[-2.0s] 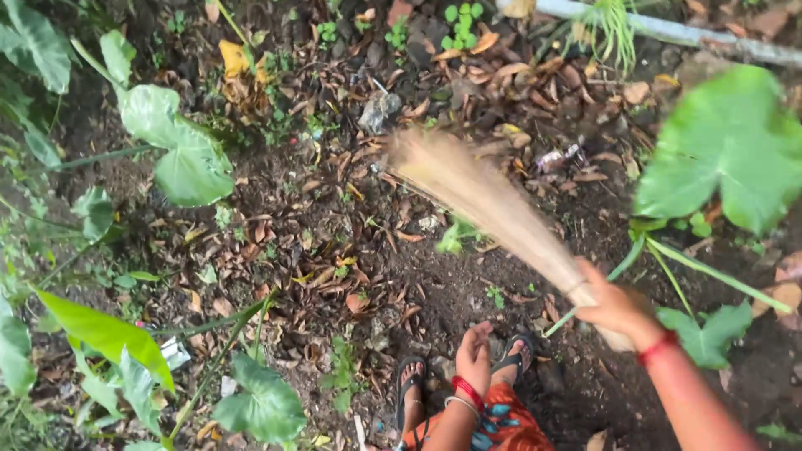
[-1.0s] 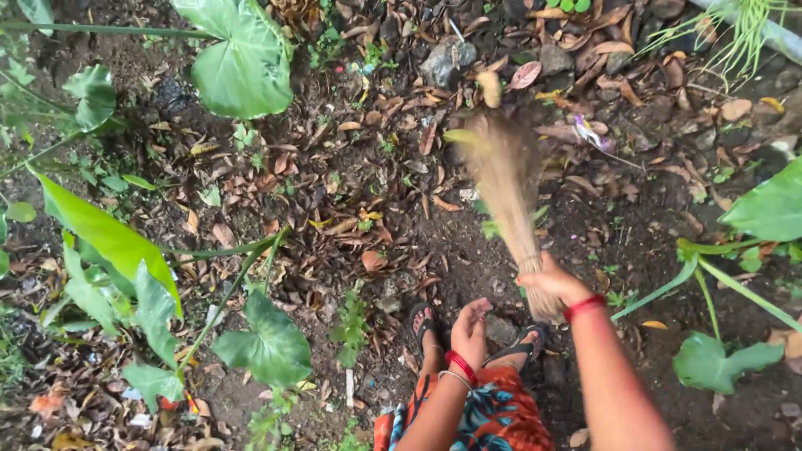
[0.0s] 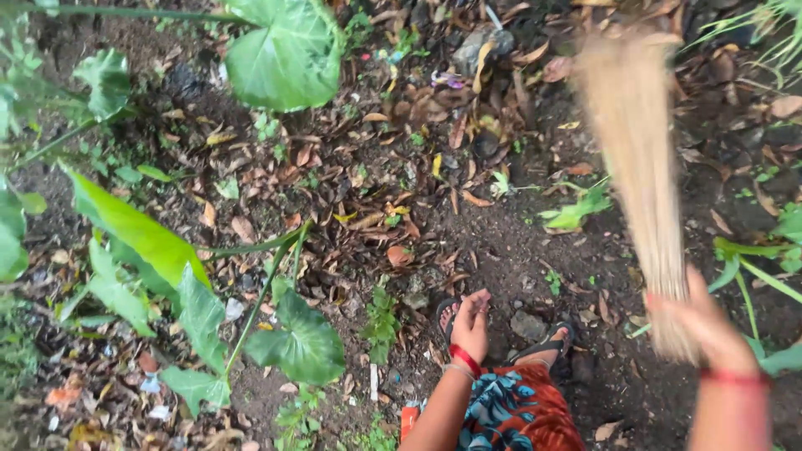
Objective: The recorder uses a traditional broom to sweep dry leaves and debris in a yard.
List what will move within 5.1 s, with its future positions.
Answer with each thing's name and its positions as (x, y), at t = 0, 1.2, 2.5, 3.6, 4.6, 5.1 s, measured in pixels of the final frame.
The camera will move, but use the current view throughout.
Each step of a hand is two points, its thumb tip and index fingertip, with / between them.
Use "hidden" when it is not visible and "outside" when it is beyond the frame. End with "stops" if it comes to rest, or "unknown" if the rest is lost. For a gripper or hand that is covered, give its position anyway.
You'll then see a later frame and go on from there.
straw hand broom: (645, 194) (655, 110) (534, 162) (357, 214) (448, 148) (369, 175)
left hand: (481, 311)/(484, 295) (473, 250)/(476, 236) (496, 234)/(492, 219) (430, 283)/(420, 272) (442, 269)/(433, 257) (432, 291)/(421, 282)
right hand: (640, 289)/(648, 265) (647, 194)/(662, 185) (610, 245)/(601, 195) (428, 251)/(426, 233) (448, 217)/(461, 190) (419, 240)/(414, 201)

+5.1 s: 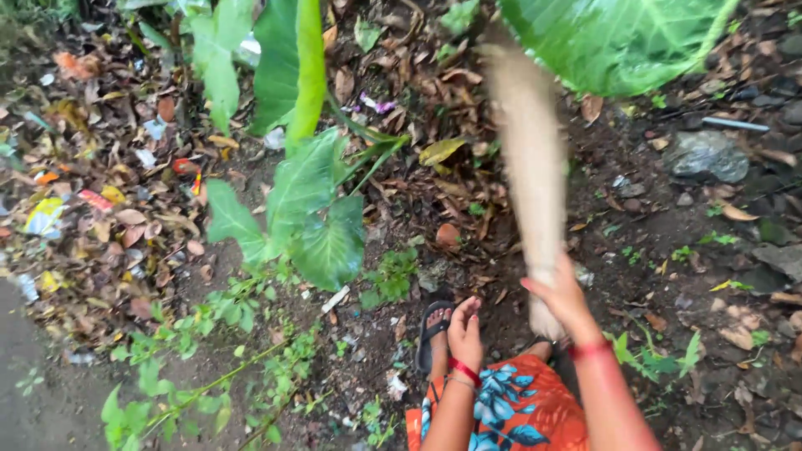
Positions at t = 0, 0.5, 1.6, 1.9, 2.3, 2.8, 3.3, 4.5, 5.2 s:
straw hand broom: (535, 188) (466, 189) (450, 276) (436, 299) (416, 310) (469, 273) (343, 304) (253, 269) (494, 157)
left hand: (475, 316)/(474, 301) (450, 335)/(448, 319) (412, 358)/(410, 342) (404, 359)/(402, 342) (389, 370)/(386, 354) (386, 367)/(383, 350) (358, 365)/(353, 351) (319, 372)/(315, 359) (398, 322)/(395, 307)
right hand: (521, 284)/(545, 246) (485, 272)/(493, 246) (440, 338)/(449, 321) (459, 392)/(472, 357) (406, 364)/(414, 349) (445, 353)/(466, 326) (365, 369)/(374, 324) (320, 344)/(327, 312) (545, 207)/(574, 189)

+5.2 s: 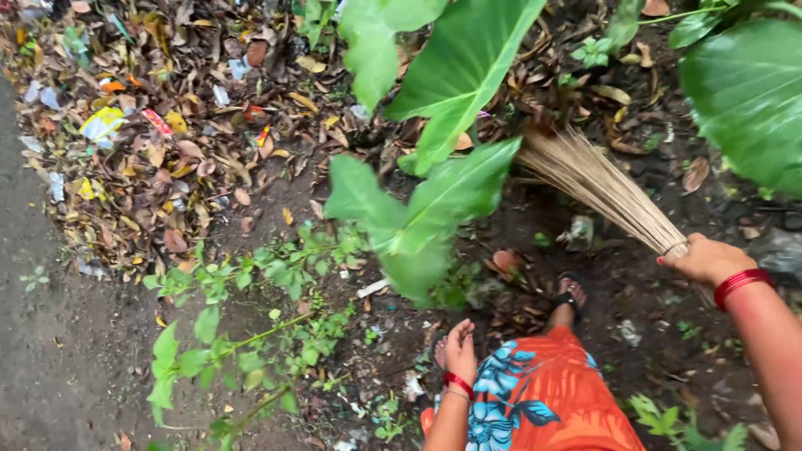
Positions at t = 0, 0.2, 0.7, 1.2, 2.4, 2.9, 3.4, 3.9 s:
straw hand broom: (610, 200) (634, 203) (721, 239) (552, 149) (533, 139) (545, 186) (565, 255) (598, 328)
left hand: (468, 334)/(466, 318) (506, 313)/(505, 299) (541, 290)/(539, 275) (534, 292)/(530, 277) (515, 303)/(511, 288) (500, 313)/(495, 297) (492, 323)/(486, 309) (429, 342)/(427, 327)
right hand: (657, 266)/(687, 255) (685, 277)/(713, 264) (718, 317)/(723, 322) (570, 221)/(567, 219) (545, 197)/(544, 193) (528, 226)/(524, 231) (552, 306)/(553, 303) (597, 408)/(597, 404)

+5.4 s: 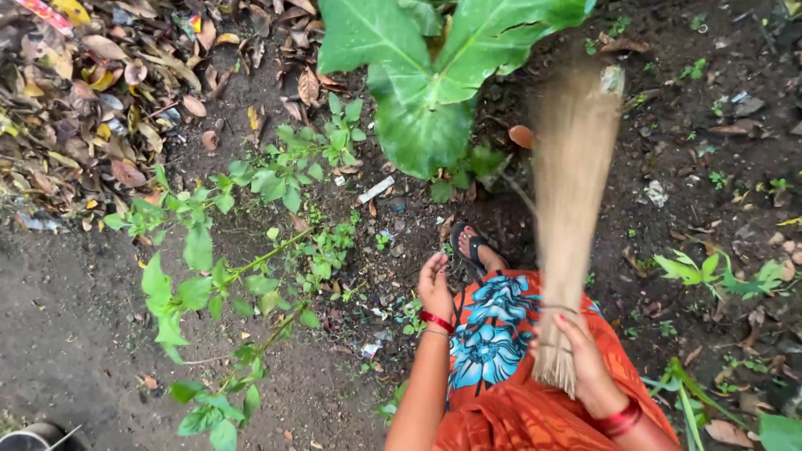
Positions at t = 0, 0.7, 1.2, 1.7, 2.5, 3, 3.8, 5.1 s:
straw hand broom: (566, 223) (520, 203) (335, 128) (379, 138) (352, 15) (380, 25) (333, 65) outside
left hand: (439, 271)/(438, 255) (432, 260)/(430, 246) (401, 273)/(396, 259) (358, 257)/(351, 243) (305, 162)/(304, 150) (278, 147)/(275, 133) (243, 148)/(242, 136) (306, 50)/(316, 47)
right hand: (557, 314)/(546, 307) (510, 281)/(516, 269) (351, 173)/(354, 174) (369, 196)/(381, 181) (351, 85)/(361, 78) (354, 117)/(380, 86) (314, 130)/(339, 109) outside

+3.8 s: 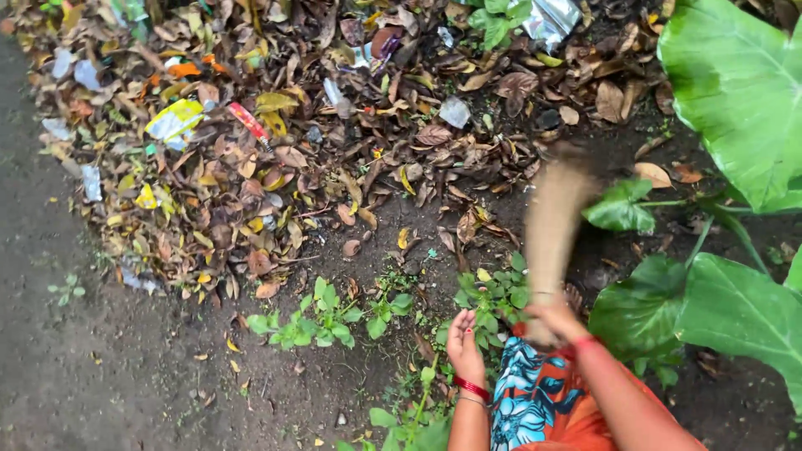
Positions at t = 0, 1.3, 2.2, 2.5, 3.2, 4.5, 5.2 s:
straw hand broom: (551, 248) (615, 201) (787, 33) (686, 134) (594, 133) (568, 180) (504, 190)
left hand: (469, 326)/(465, 310) (552, 246)/(552, 239) (564, 208)/(561, 200) (565, 224)/(563, 215) (548, 232)/(545, 220) (506, 278)/(504, 267) (467, 308)/(464, 297)
right hand: (524, 308)/(545, 286) (638, 182)/(642, 184) (666, 199)/(685, 172) (668, 127)/(698, 98) (582, 205)/(596, 183) (595, 288)/(605, 237) (537, 294)/(548, 250)

